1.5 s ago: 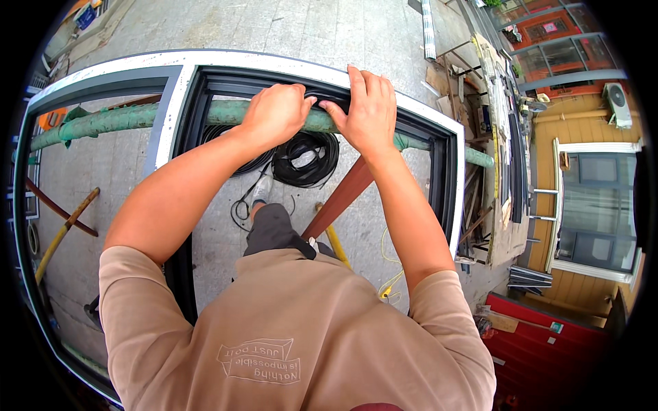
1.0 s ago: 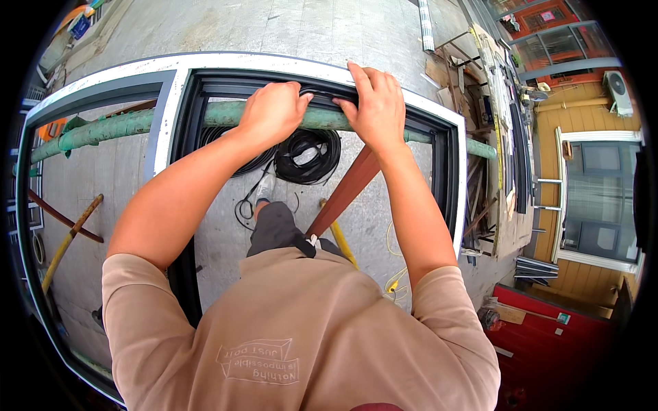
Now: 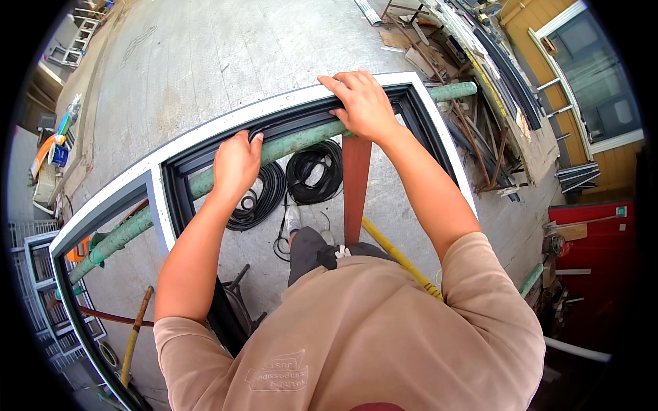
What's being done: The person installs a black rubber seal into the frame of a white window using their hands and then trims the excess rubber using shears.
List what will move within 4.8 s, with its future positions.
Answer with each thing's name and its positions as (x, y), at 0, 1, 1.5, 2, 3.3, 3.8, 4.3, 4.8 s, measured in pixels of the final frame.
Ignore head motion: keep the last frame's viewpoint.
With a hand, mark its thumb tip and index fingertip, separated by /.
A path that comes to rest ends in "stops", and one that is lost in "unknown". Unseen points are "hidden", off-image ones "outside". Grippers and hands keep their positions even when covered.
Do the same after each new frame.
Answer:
black rubber seal strip: (288, 120) (264, 132) (264, 131) (259, 149) (179, 160) (179, 154) (196, 158) (183, 178)
left hand: (260, 135)/(248, 149) (263, 136)/(250, 148) (265, 137)/(252, 147) (264, 170)/(253, 177) (165, 181)/(156, 170) (158, 176)/(148, 173) (176, 200)/(166, 198) (175, 201)/(165, 199)
right hand: (336, 110)/(326, 79) (279, 130)/(263, 95) (282, 126)/(261, 96) (283, 127)/(261, 97) (278, 126)/(261, 96) (277, 127)/(262, 98) (280, 132)/(262, 99) (290, 153)/(292, 113)

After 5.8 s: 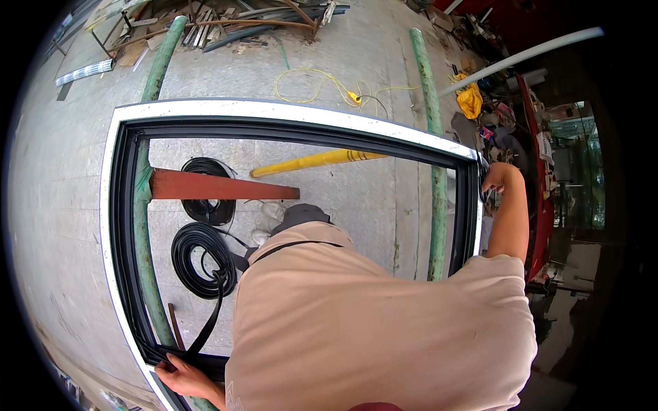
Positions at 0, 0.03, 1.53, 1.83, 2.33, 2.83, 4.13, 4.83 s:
black rubber seal strip: (164, 351) (164, 352) (148, 335) (149, 334) (148, 335) (147, 338) (142, 351) (143, 347)
large black-handled shears: hidden hidden (136, 284) (138, 282) (126, 274) (128, 265) stops
left hand: (164, 356)/(164, 364) (165, 356)/(165, 364) (176, 350)/(173, 357) (177, 350)/(174, 357) (176, 348)/(176, 357) (172, 349)/(170, 357) (157, 364)/(148, 362) (155, 362)/(154, 361)
right hand: (488, 192)/(491, 188) (487, 194)/(490, 190) (139, 271)/(112, 276) (136, 263)/(117, 273) (135, 263)/(110, 261) (129, 250)/(111, 255) stops

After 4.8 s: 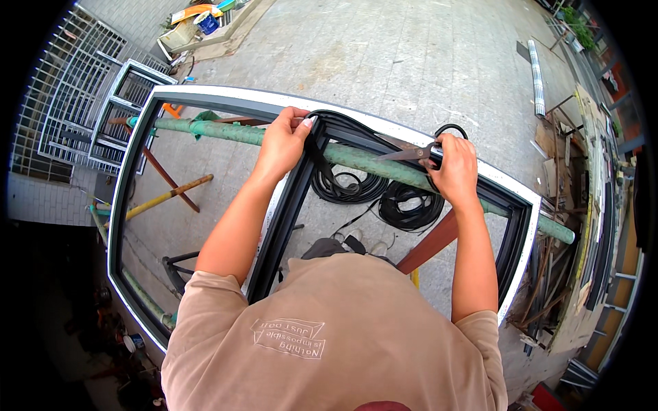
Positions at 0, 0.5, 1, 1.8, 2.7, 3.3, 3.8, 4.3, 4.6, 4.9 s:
black rubber seal strip: (331, 116) (327, 115) (328, 114) (339, 145) (352, 154) (349, 162) (348, 163) (350, 161) (350, 162) (341, 129)
large black-handled shears: (422, 153) (419, 152) (420, 152) (372, 213) (379, 205) (379, 207) (380, 212) stops
left hand: (311, 122)/(310, 117) (304, 125)/(302, 117) (304, 128)/(307, 110) (316, 165)/(308, 136) (333, 187)/(315, 153) (330, 193)/(339, 207) (330, 196)/(338, 211) (332, 199)/(338, 215) (333, 201)/(339, 218) (341, 208)/(348, 222)
right hand: (431, 161)/(440, 143) (427, 161)/(440, 143) (427, 161)/(439, 142) (371, 243)/(384, 237) (368, 227)/(400, 225) (372, 232)/(402, 225) (372, 241)/(400, 231) (377, 246)/(403, 232) (373, 240)/(400, 226) (381, 243)/(407, 225)

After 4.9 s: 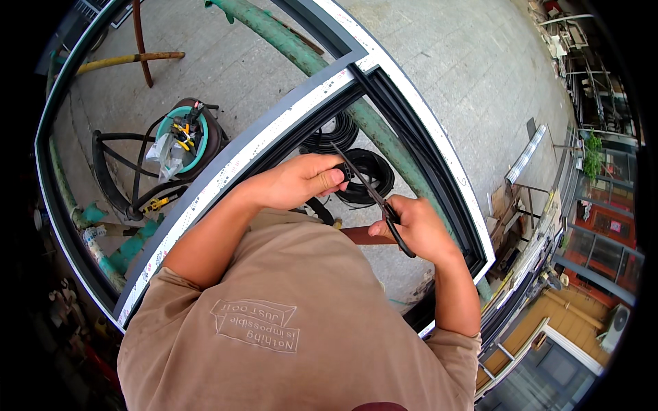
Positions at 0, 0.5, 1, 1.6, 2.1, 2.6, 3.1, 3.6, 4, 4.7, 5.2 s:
black rubber seal strip: (386, 105) (386, 105) (386, 105) (386, 105) (386, 105) (396, 100) (396, 93) (398, 91) (406, 92) (397, 107) (397, 117)
large black-handled shears: (378, 199) (396, 211) (396, 220) (368, 221) (449, 171) (505, 185) (506, 197) (508, 195) (509, 195) (473, 153) (478, 158)
left hand: (345, 176)/(338, 191) (311, 165)/(304, 163) (270, 135)/(281, 139) (332, 184)/(331, 188) (376, 106)/(368, 104) (391, 79)/(388, 95) (404, 85)/(400, 101) (409, 87)/(407, 107) (418, 95)/(406, 108) (392, 80)/(403, 100) (389, 89)/(397, 104)
right hand: (364, 231)/(391, 223) (383, 230)/(404, 233) (384, 233)/(403, 239) (361, 241)/(383, 240) (420, 188)/(437, 192) (493, 180)/(482, 192) (498, 191)/(490, 198) (500, 191)/(491, 198) (499, 191)/(490, 197) (460, 160)/(462, 177) (476, 162)/(457, 175)

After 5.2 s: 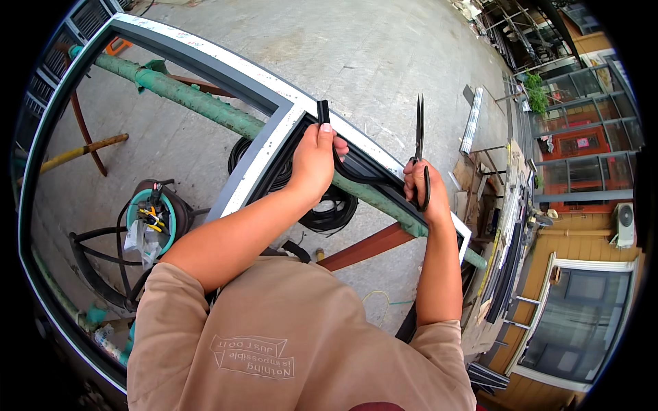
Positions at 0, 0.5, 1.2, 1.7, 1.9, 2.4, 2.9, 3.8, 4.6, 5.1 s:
black rubber seal strip: (334, 149) (380, 143) (383, 150) (363, 135) (365, 138) (357, 146) (354, 152) (360, 155) stops
large black-handled shears: (418, 154) (412, 185) (407, 192) (418, 184) (416, 184) (398, 184) (383, 179) (401, 184) (407, 180) (406, 180)
left hand: (320, 125)/(332, 135) (376, 154)/(381, 133) (378, 161)/(384, 141) (365, 143)/(367, 129) (366, 144)/(367, 130) (370, 151)/(362, 142) (369, 162)/(366, 147) (375, 165)/(375, 149) stops
right hand: (417, 160)/(406, 176) (399, 197)/(414, 205) (387, 201)/(411, 216) (401, 189)/(419, 208) (391, 199)/(417, 205) (372, 206)/(412, 203) (358, 200)/(398, 203) (377, 200)/(411, 204) (389, 207)/(432, 199) (389, 206)/(431, 200)

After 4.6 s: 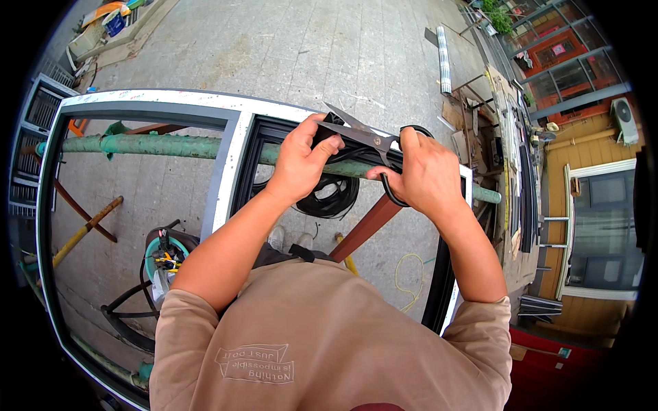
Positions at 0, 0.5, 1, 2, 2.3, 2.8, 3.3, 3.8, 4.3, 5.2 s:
black rubber seal strip: (327, 132) (327, 132) (326, 134) (329, 138) (330, 138) (325, 129) (325, 132) (330, 136) (325, 130) (308, 122)
large black-handled shears: (377, 142) (378, 142) (378, 143) (376, 147) (377, 146) (383, 142) (386, 147) (394, 150) (387, 154) (363, 175)
left hand: (337, 139)/(333, 126) (339, 139)/(337, 126) (338, 139)/(338, 133) (341, 145)/(340, 139) (341, 145)/(339, 138) (337, 136)/(336, 128) (336, 136)/(336, 120) (340, 143)/(345, 131) (338, 137)/(338, 127) (326, 121)/(328, 117)
right hand: (369, 175)/(411, 152) (369, 174)/(411, 153) (372, 171)/(411, 155) (365, 178)/(407, 160) (370, 174)/(408, 162) (369, 174)/(412, 158) (377, 175)/(417, 158) (389, 180)/(426, 158) (376, 185)/(417, 168) (365, 203)/(387, 197)

